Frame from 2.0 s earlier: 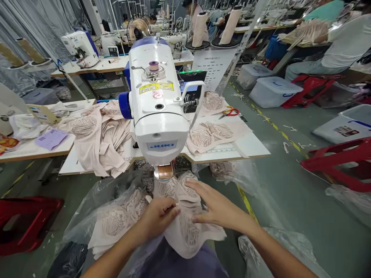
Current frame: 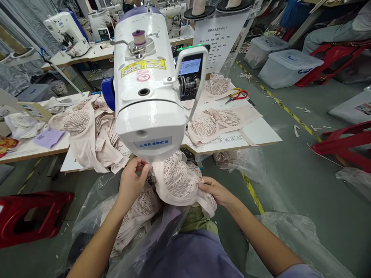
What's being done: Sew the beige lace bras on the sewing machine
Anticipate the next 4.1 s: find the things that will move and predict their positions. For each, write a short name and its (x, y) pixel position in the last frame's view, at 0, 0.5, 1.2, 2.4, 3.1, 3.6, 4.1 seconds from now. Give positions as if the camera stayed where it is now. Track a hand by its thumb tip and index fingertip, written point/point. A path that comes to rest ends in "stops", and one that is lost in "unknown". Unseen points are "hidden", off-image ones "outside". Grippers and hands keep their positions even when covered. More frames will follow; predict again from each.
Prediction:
beige lace bra: (181, 182) (183, 208) (169, 179) (172, 179) (179, 175) (173, 195) (170, 181)
left hand: (147, 166)/(146, 167) (191, 221)/(183, 209) (156, 163)/(148, 168) unknown
right hand: (198, 185)/(195, 189) (189, 216)/(184, 220) (169, 165)/(175, 167) (177, 159)/(171, 155) (204, 159)/(197, 160) (169, 175)/(175, 183) (166, 162)/(177, 167)

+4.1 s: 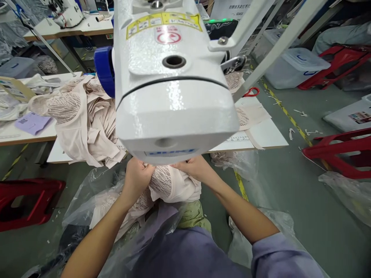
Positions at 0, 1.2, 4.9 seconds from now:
beige lace bra: (173, 184) (176, 184) (216, 230)
beige lace bra: (113, 207) (113, 207) (185, 223)
left hand: (153, 162)/(148, 170) (142, 190)/(150, 175) (185, 197)/(174, 208)
right hand: (169, 163)/(180, 168) (198, 174)/(200, 180) (184, 203)/(182, 196)

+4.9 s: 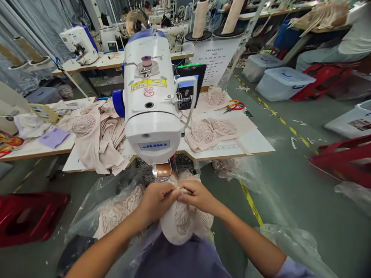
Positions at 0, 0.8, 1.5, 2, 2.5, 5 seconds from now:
beige lace bra: (179, 215) (168, 185) (174, 186) (181, 198) (179, 191) (177, 178)
left hand: (177, 191)/(169, 201) (154, 164)/(152, 169) (149, 166)/(143, 173) (190, 223)/(200, 197) (170, 186)/(161, 195) (146, 164)/(143, 167)
right hand: (176, 195)/(176, 193) (166, 164)/(171, 167) (188, 190)/(188, 197) (188, 215)/(193, 222) (175, 189)/(176, 190) (197, 165)/(194, 163)

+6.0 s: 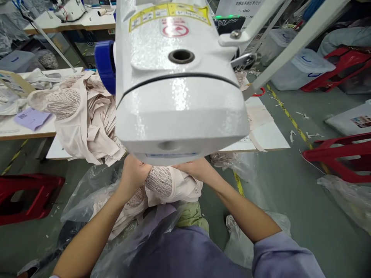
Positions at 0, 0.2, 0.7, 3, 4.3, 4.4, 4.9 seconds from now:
beige lace bra: (171, 184) (171, 184) (168, 183) (190, 187) hidden hidden hidden
beige lace bra: (129, 208) (129, 208) (129, 208) (170, 236) (174, 190) (172, 186) (170, 185)
left hand: (151, 159)/(152, 161) (153, 158)/(153, 159) (150, 175)/(141, 160) (149, 208)/(148, 202) (163, 173)/(152, 183) (157, 167)/(150, 177) (155, 163)/(152, 165)
right hand: (168, 163)/(178, 169) (168, 162)/(178, 167) (180, 165)/(191, 172) (162, 272)/(169, 253) (180, 169)/(192, 177) (177, 164)/(191, 172) (175, 162)/(181, 169)

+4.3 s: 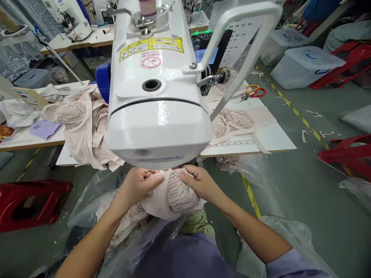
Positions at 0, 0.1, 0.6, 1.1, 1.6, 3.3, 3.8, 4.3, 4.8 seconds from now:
beige lace bra: (172, 193) (171, 190) (169, 189) (172, 187) (184, 191) (171, 185) (177, 182) (184, 204) (172, 190)
left hand: (162, 177)/(153, 187) (157, 171)/(150, 181) (155, 167)/(152, 169) (150, 169)/(136, 180) (155, 186)/(155, 177) (152, 160)/(141, 164) (147, 165)/(145, 170) (193, 238)/(198, 219) (156, 168)/(149, 180)
right hand: (178, 173)/(192, 181) (176, 168)/(191, 176) (174, 166)/(181, 173) (186, 194)/(190, 199) (203, 197)/(204, 207) (188, 165)/(176, 160) (196, 167)/(191, 164) (194, 208)/(195, 209) (170, 171)/(189, 176)

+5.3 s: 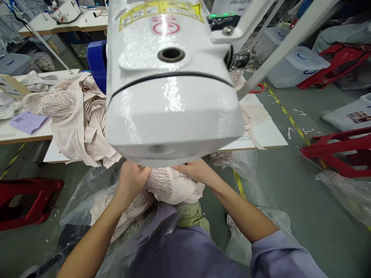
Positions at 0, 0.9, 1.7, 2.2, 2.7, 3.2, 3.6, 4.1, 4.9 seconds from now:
beige lace bra: (173, 184) (182, 200) (165, 194) (193, 204) (193, 204) (193, 204) (193, 204) (193, 204) hidden
beige lace bra: (122, 210) (122, 210) (122, 210) (113, 223) (157, 243) (183, 246) (181, 236) (172, 190) (168, 187)
left hand: (148, 163)/(141, 174) (155, 192)/(157, 175) (133, 199)/(134, 197) (126, 230)/(124, 243) (132, 208)/(134, 214) (165, 211)/(166, 208) (192, 214)/(180, 223) (156, 168)/(141, 181) (147, 167)/(134, 175)
right hand: (167, 164)/(187, 167) (190, 175)/(190, 183) (170, 184)/(173, 173) (143, 224)/(140, 196) (171, 248)/(170, 245) (207, 253)/(194, 258) (194, 236)/(179, 191) (174, 168)/(181, 175) (177, 188)/(168, 178)

